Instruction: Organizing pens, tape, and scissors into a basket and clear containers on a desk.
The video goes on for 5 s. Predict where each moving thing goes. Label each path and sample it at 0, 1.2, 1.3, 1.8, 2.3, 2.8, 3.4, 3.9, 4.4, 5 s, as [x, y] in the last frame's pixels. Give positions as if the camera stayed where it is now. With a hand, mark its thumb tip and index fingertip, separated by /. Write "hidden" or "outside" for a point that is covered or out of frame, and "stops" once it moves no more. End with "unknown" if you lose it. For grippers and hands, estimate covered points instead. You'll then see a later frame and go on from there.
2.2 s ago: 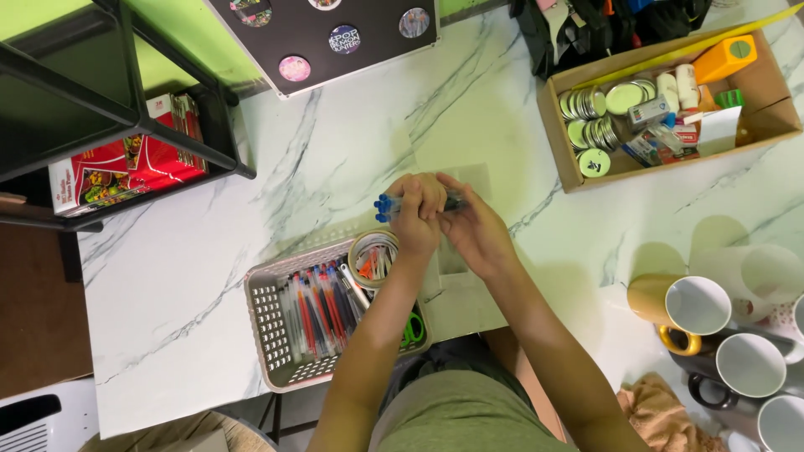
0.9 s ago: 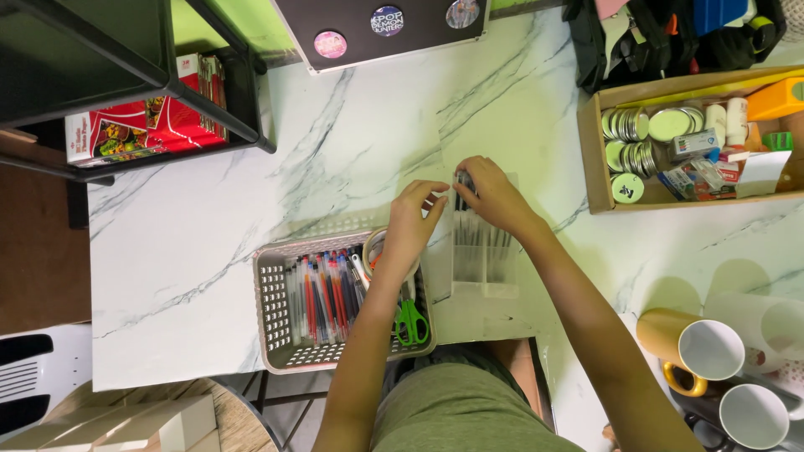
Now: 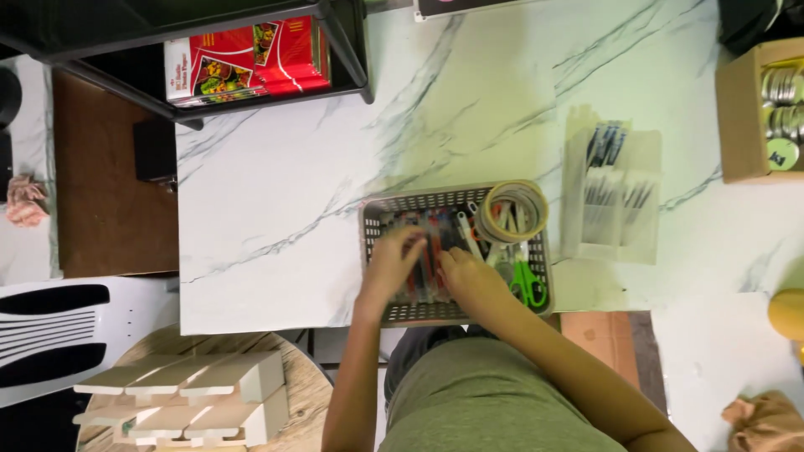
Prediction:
bunch of blue-capped pens: hidden hidden hidden hidden hidden hidden [403, 234] [387, 235] [369, 247] [368, 247]
left hand: [422, 241]/[421, 232] [421, 257]/[423, 241] [421, 256]/[423, 239] [421, 240]/[417, 231] [415, 226]/[416, 223] [418, 228]/[414, 242] [413, 236]/[408, 241] [391, 223]/[406, 232] [372, 218]/[373, 247] [365, 219]/[374, 238]
right hand: [442, 273]/[445, 264] [429, 256]/[443, 230] [435, 255]/[441, 240] [427, 248]/[437, 240] [403, 257]/[411, 228] [421, 256]/[427, 245] [417, 252]/[426, 241] [407, 250]/[410, 244] [408, 238]/[413, 233] [422, 236]/[418, 217]

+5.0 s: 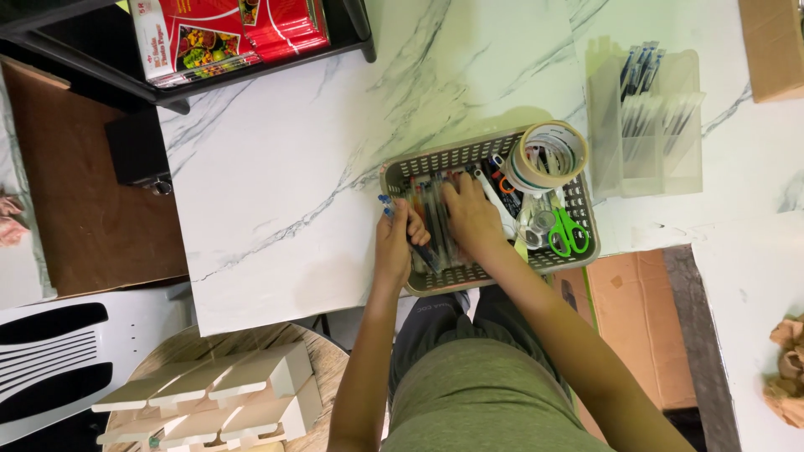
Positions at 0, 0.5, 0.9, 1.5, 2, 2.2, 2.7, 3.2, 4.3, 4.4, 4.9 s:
bunch of blue-capped pens: [406, 231] [405, 230] [410, 226] [451, 200] [574, 200] [651, 205] [797, 63] [709, 70] [671, 96] [674, 98] [681, 104]
left hand: [398, 201]/[410, 220] [401, 201]/[410, 216] [409, 200]/[421, 204] [467, 198]/[474, 191] [591, 207]/[582, 203] [714, 224]/[684, 224] [685, 115]/[677, 78] [662, 91]/[677, 58] [637, 74]/[638, 54] [638, 75]/[636, 62] [631, 93]/[632, 71]
right hand: [455, 211]/[449, 192] [443, 212]/[458, 198] [443, 211]/[455, 201] [472, 218]/[470, 198] [631, 179]/[589, 156] [678, 156]/[651, 148] outside [720, 26]/[709, 23] [645, 74]/[644, 64] [651, 73]/[648, 63] [661, 88]/[650, 75]

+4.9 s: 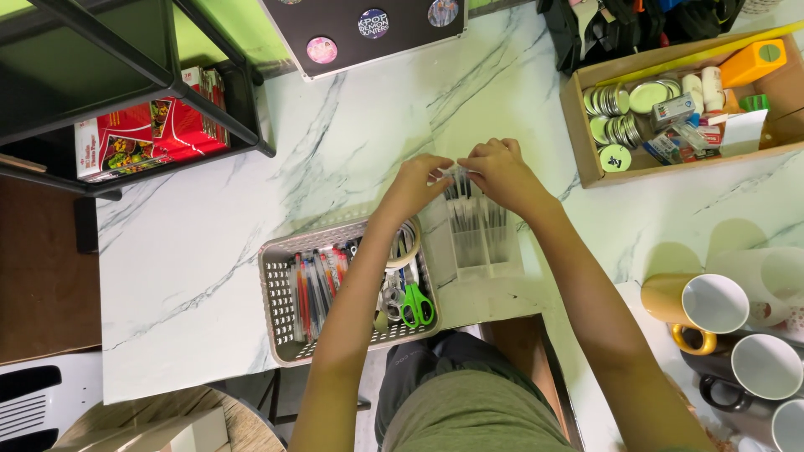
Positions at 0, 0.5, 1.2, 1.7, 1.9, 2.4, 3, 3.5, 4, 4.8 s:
left hand: [450, 181]/[450, 162] [454, 184]/[459, 162] [458, 187]/[461, 167] [461, 192]/[461, 171] [460, 195]/[462, 174] [463, 192]/[463, 175] [478, 197]/[464, 180] [466, 187]/[454, 176] [470, 196]/[461, 171] [450, 190]/[454, 173]
right hand: [468, 178]/[459, 167] [468, 170]/[464, 168] [472, 176]/[470, 172] [472, 182]/[473, 172] [470, 182]/[473, 175] [471, 178]/[473, 173] [473, 178]/[475, 175] [469, 175]/[471, 171] [473, 182]/[472, 176] [455, 192]/[458, 180]

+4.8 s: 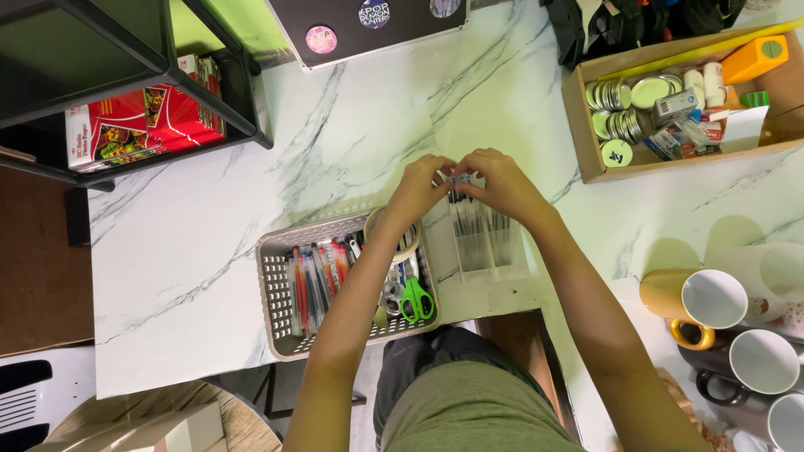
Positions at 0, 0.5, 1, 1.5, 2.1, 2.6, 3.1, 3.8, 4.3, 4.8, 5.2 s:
translucent divided pen organizer: [486, 231] [486, 231] [486, 231] [488, 221] [489, 184] [490, 196] [491, 177] stops
bunch of blue-capped pens: [490, 198] [490, 203] [494, 187] [504, 209] stops
left hand: [451, 185]/[456, 168] [452, 183]/[449, 178] [448, 177]/[447, 166] [467, 175]/[452, 185] [483, 209]/[446, 152] [491, 237]/[442, 196] [503, 251]/[467, 206] [502, 254]/[519, 234] [503, 235]/[504, 226] [505, 240]/[512, 222] [456, 244]/[450, 218]
right hand: [457, 188]/[460, 175] [454, 188]/[458, 178] [494, 179]/[496, 167] [514, 217]/[517, 225] [513, 199]/[524, 170] [514, 226]/[522, 202] [512, 240]/[524, 218] [536, 250]/[551, 254] [530, 243]/[534, 241] [515, 239]/[526, 219] [483, 248]/[480, 236]

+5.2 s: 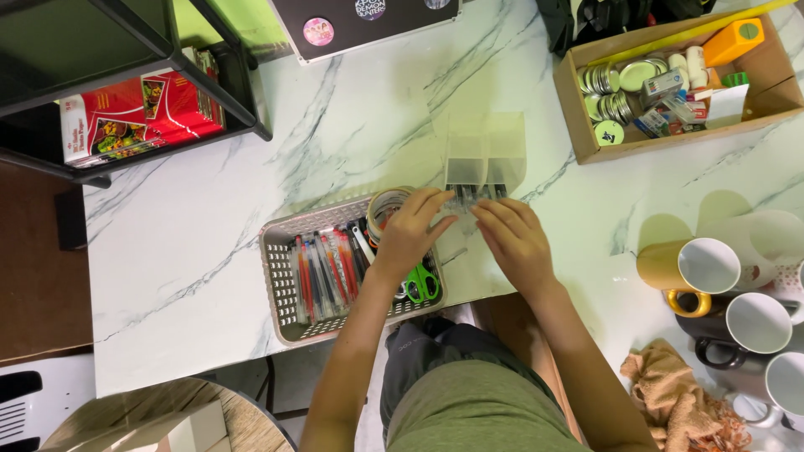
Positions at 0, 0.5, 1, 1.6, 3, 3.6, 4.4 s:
bunch of clear black-tipped pens: hidden hidden hidden hidden [313, 250] [312, 253] [289, 249]
left hand: [454, 219]/[449, 193] [452, 213]/[453, 201] [451, 212]/[451, 200] [333, 242]/[332, 228] [315, 291]/[294, 260] [267, 295]/[258, 284] [306, 282]/[285, 257]
right hand: [481, 221]/[479, 207] [466, 216]/[466, 200] [462, 217]/[462, 200] [393, 260]/[381, 245] [325, 253]/[324, 227] [305, 267]/[310, 254] [278, 253]/[274, 252]

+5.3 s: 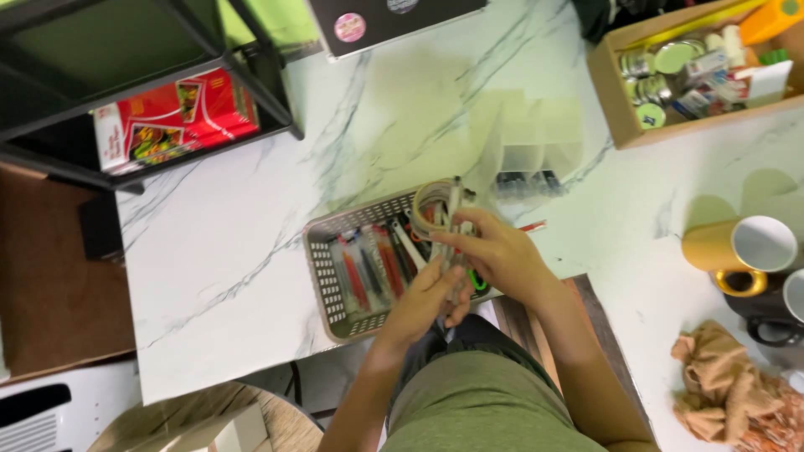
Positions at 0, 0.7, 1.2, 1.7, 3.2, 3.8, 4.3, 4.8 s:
bunch of clear black-tipped pens: [450, 245] [574, 252] [594, 247] [574, 224] [562, 195] stops
red pen: [513, 234] [566, 262] [589, 249] [580, 226] [524, 182] [551, 168] stops
left hand: [457, 268]/[462, 273] [578, 262]/[593, 270] [604, 250]/[620, 253] [581, 226]/[597, 228] [541, 209]/[539, 200] [524, 222]/[525, 199] [375, 299]/[358, 285] [369, 302]/[365, 289]
right hand: [470, 255]/[438, 232] [588, 260]/[567, 229] [608, 244]/[597, 210] [601, 236]/[595, 203] [654, 225]/[659, 209] [538, 271]/[535, 256] [409, 302]/[400, 295] [409, 302]/[400, 297]

